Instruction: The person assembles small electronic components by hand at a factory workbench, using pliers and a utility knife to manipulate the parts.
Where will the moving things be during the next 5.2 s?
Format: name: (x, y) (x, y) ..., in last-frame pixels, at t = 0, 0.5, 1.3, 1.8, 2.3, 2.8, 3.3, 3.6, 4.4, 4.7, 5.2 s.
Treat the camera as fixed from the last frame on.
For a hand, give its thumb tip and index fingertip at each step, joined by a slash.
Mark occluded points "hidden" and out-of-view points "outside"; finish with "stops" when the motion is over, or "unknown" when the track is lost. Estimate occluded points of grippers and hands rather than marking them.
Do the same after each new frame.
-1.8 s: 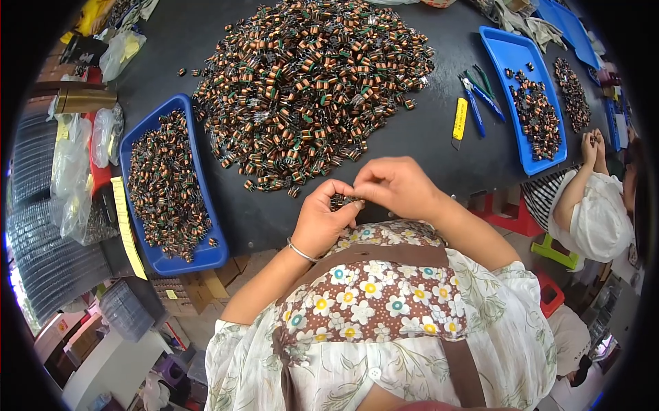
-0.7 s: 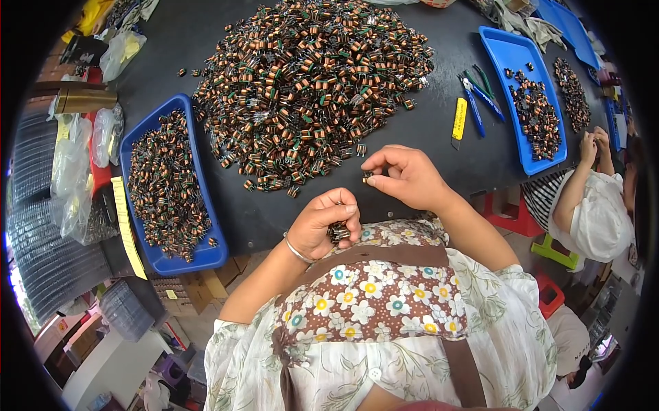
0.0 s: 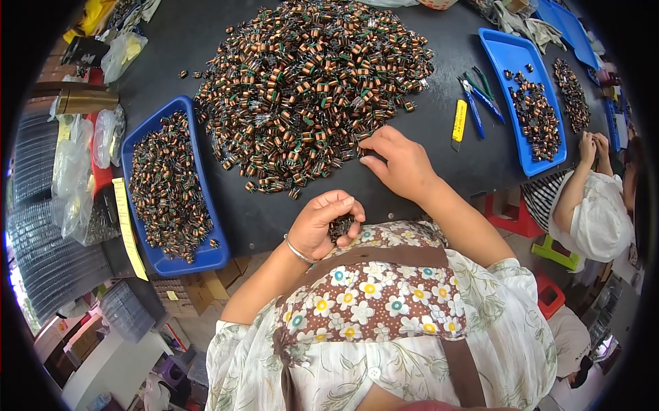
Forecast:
handful of copper coil inductors: (340, 225) (342, 203) (337, 207) (339, 227) (347, 215) (346, 228) (346, 227) (346, 220) (349, 214) (346, 221) (340, 242)
small copper coil inductor: (361, 152) (361, 152) (361, 152) (369, 153) (358, 203) hidden hidden hidden hidden hidden hidden
left hand: (348, 201)/(356, 201) (357, 201)/(359, 186) (346, 206)/(347, 198) (347, 200)/(348, 205) (359, 207)/(357, 197) (353, 205)/(358, 203) (353, 204)/(359, 202) (357, 205)/(359, 200) (362, 209)/(359, 202) (357, 210)/(355, 201) (347, 215)/(353, 225)
right hand: (368, 161)/(367, 146) (365, 195)/(365, 196) (356, 185)/(357, 172) (376, 160)/(375, 146) (365, 196)/(363, 197) (403, 121)/(393, 111) (400, 159)/(392, 153) (385, 172)/(379, 162) (378, 188)/(376, 178) (380, 187)/(374, 174) (376, 190)/(369, 182)

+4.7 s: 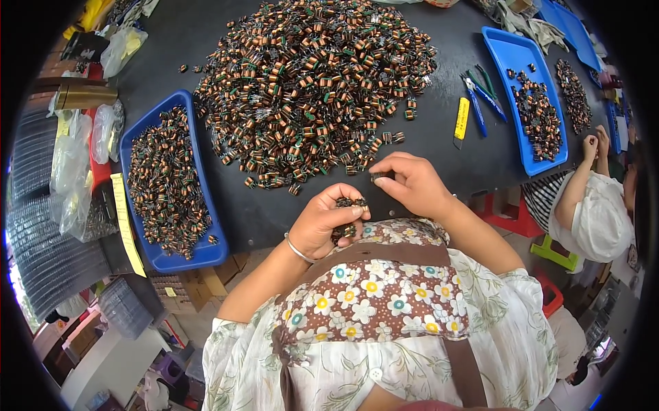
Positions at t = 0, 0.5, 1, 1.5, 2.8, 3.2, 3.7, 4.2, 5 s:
handful of copper coil inductors: (347, 218) (342, 240) (356, 224) (228, 205) hidden hidden hidden hidden hidden
left hand: (358, 206)/(357, 198) (348, 212)/(354, 222) (367, 192)/(374, 208) (215, 173)/(222, 175) (359, 195)/(359, 187) (347, 190)/(349, 187) (365, 194)/(370, 177) (366, 197)/(370, 188) (361, 198)/(360, 192)
right hand: (381, 184)/(376, 171) (378, 187)/(371, 179) (396, 157)/(394, 142) (397, 144)/(397, 133) (373, 187)/(366, 178) (380, 158)/(372, 142) (397, 172)/(394, 163) (391, 167)/(385, 156) (381, 170)/(372, 155)

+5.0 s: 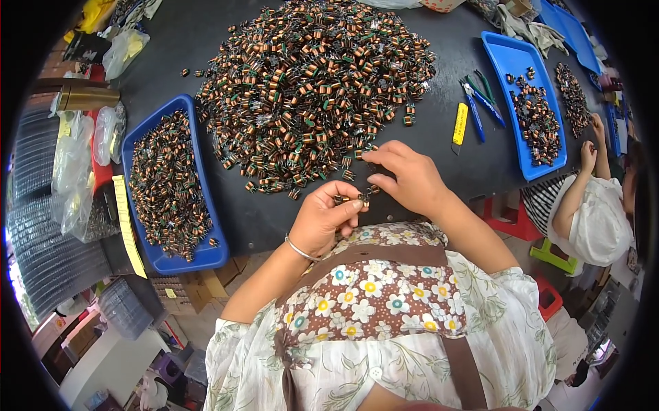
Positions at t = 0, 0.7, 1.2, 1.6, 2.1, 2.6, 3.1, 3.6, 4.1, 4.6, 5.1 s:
handful of copper coil inductors: (349, 201) (347, 199) (346, 197) (353, 214) (339, 226) (350, 202) (349, 201) (351, 205) (348, 202) (341, 225) (347, 202)
small copper coil inductor: (374, 189) (374, 189) (374, 189) (374, 189) (381, 190) (361, 198) hidden hidden hidden hidden hidden
small copper coil inductor: (409, 120) (409, 120) (409, 120) (409, 120) (409, 120) (409, 120) (396, 172) hidden hidden hidden hidden
left hand: (359, 203)/(359, 197) (363, 201)/(360, 191) (358, 200)/(357, 190) (355, 203)/(359, 203) (350, 201)/(357, 213) (359, 202)/(359, 196) (361, 201)/(359, 196) (367, 205)/(365, 202) (363, 202)/(358, 196) stops
right hand: (380, 176)/(372, 160) (367, 201)/(369, 190) (377, 157)/(379, 144) (377, 182)/(375, 171) (380, 195)/(378, 187) (410, 128)/(418, 114) (391, 182)/(389, 161) (387, 178)/(381, 163) (383, 183)/(385, 177) (376, 191)/(377, 181) (399, 129)/(397, 118)

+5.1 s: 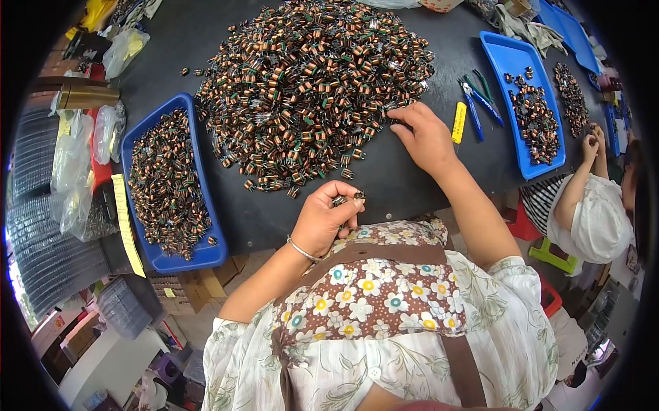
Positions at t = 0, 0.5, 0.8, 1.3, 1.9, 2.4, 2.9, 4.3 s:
handful of copper coil inductors: (346, 199) (348, 197) (348, 197) (341, 217) (347, 210) (349, 198) (348, 198) (335, 194)
small copper coil inductor: (393, 120) (364, 192) hidden hidden hidden hidden hidden hidden
left hand: (360, 200)/(355, 197) (363, 199)/(358, 191) (360, 198)/(357, 191) (348, 193)/(352, 195) (355, 195)/(362, 189) (362, 199)/(361, 190) (360, 201)/(356, 196) (348, 196)/(345, 189)
right hand: (397, 128)/(395, 117) (371, 195)/(369, 189) (377, 142)/(370, 129) (381, 181)/(378, 172) (390, 154)/(391, 140) (373, 196)/(368, 186) (375, 157)/(371, 146) (426, 75)/(428, 63)

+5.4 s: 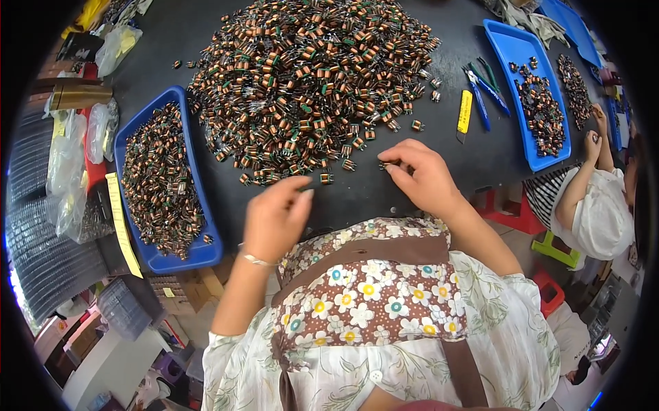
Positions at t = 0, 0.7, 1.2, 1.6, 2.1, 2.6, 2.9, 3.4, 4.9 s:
handful of copper coil inductors: hidden (357, 196) (362, 195) (375, 200) (367, 197) (368, 201) (368, 203) (363, 200) (365, 212)
left hand: (308, 196)/(305, 186) (356, 201)/(355, 192) (361, 198)/(362, 188) (374, 199)/(376, 193) (368, 201)/(368, 192) (361, 196)/(363, 193) (377, 204)/(380, 189) (375, 201)/(374, 193) (359, 183)/(375, 193)
right hand: (392, 168)/(386, 156) (388, 189)/(387, 179) (423, 138)/(425, 128) (401, 176)/(392, 166) (424, 111)/(416, 104) (414, 174)/(415, 158) (392, 200)/(399, 190) (398, 171)/(400, 158) (384, 200)/(374, 194)

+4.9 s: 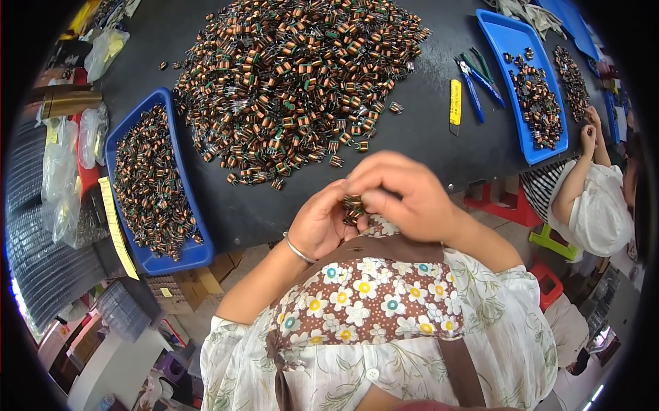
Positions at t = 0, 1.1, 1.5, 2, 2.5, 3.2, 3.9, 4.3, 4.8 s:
handful of copper coil inductors: (352, 210) (337, 193) (339, 191) (336, 193) (342, 191) (342, 191) (349, 202) (340, 225) (343, 225)
small copper coil inductor: hidden hidden hidden hidden hidden (377, 136) (383, 156) (372, 168) hidden
left hand: (345, 181)/(362, 190) (350, 192)/(350, 186) (351, 191)/(348, 182) (350, 192)/(346, 186) (356, 195)/(352, 185) (357, 193)/(350, 185) (358, 203)/(356, 194) (347, 196)/(359, 213) (349, 197)/(363, 206)
right hand: (369, 198)/(359, 192) (371, 168)/(369, 155) (374, 140)/(374, 132) (381, 153)/(378, 143) (378, 159)/(374, 153) (369, 188)/(358, 180) (381, 169)/(377, 158) (373, 175)/(371, 162) (402, 113)/(399, 106)

